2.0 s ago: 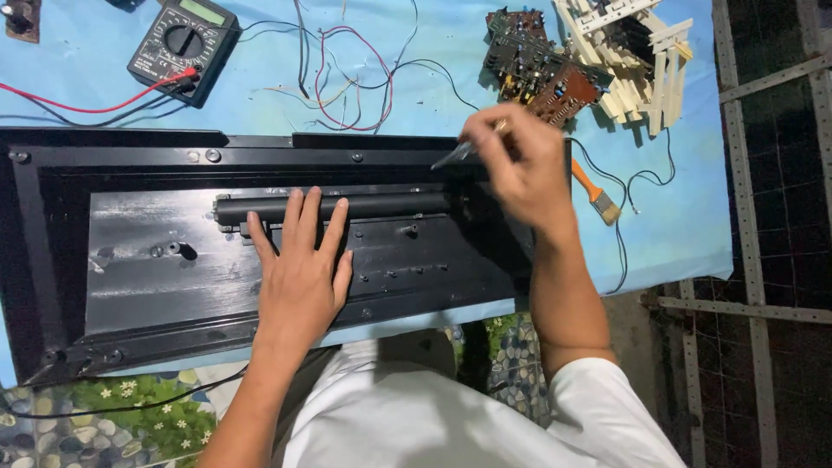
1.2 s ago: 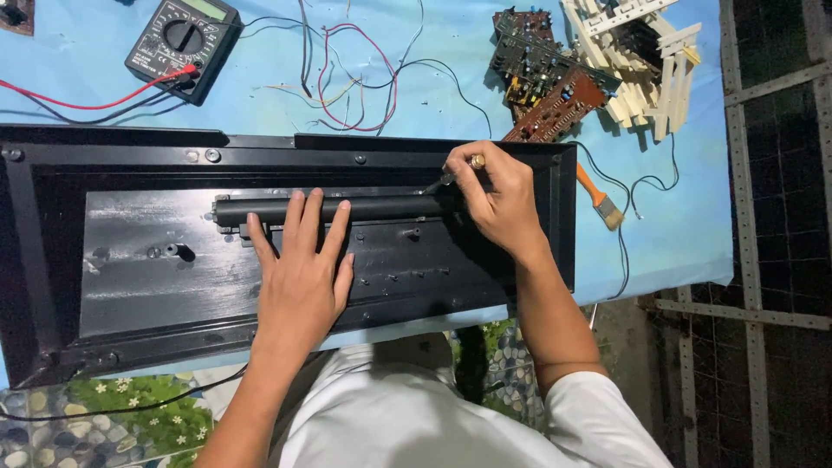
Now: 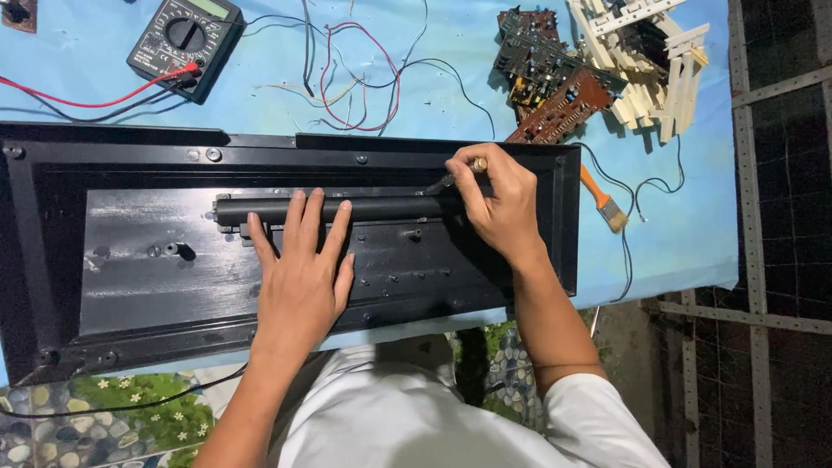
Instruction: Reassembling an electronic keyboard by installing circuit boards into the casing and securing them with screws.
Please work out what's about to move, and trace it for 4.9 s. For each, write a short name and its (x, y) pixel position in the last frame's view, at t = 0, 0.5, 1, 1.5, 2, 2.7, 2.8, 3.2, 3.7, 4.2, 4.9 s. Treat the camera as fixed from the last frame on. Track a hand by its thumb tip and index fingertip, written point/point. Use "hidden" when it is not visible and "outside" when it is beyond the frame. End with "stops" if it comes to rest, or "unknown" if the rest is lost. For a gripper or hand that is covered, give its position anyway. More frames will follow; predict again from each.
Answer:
left hand: (347, 253)/(348, 207) (348, 253)/(349, 206) (347, 254)/(348, 206) (347, 253)/(348, 205) (348, 252)/(349, 204) (347, 253)/(349, 204) (348, 252)/(349, 204) (347, 253)/(349, 205) (348, 253)/(349, 204) (349, 252)/(349, 204) (386, 196)/(383, 181)
right hand: (454, 156)/(456, 166) (439, 163)/(465, 175) (438, 164)/(456, 170) (452, 165)/(466, 171) (451, 164)/(464, 170) (449, 160)/(471, 169) (446, 162)/(469, 169) (433, 165)/(464, 174) (437, 171)/(452, 168) (439, 167)/(453, 161) (448, 162)/(452, 145)

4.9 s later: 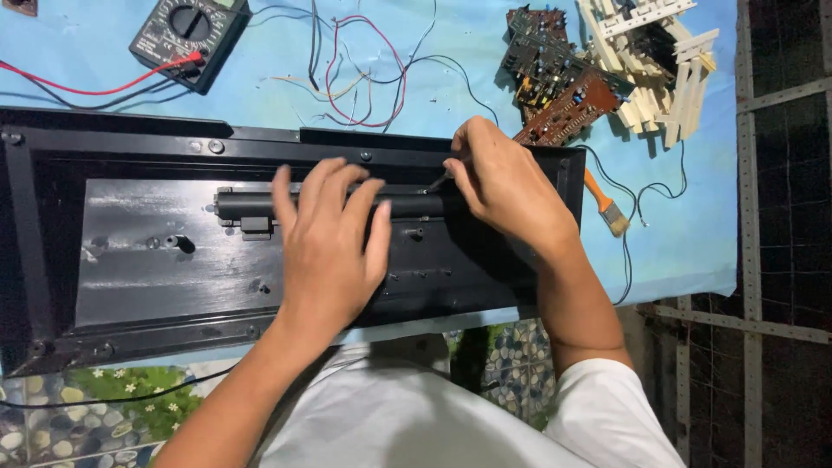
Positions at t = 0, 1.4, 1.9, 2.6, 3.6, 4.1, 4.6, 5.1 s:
black screwdriver with metallic cap: (445, 178) (446, 189) (446, 192) (445, 193) (440, 202) stops
left hand: (390, 201)/(387, 186) (435, 196)/(418, 205) (435, 200)/(418, 200) (427, 199)/(414, 204) stops
right hand: (452, 169)/(456, 152) (456, 171)/(462, 165) (457, 178)/(460, 171) (454, 184)/(461, 188) (451, 187)/(459, 192) (448, 193)/(456, 186) (451, 188)/(465, 178) (451, 185)/(460, 186)

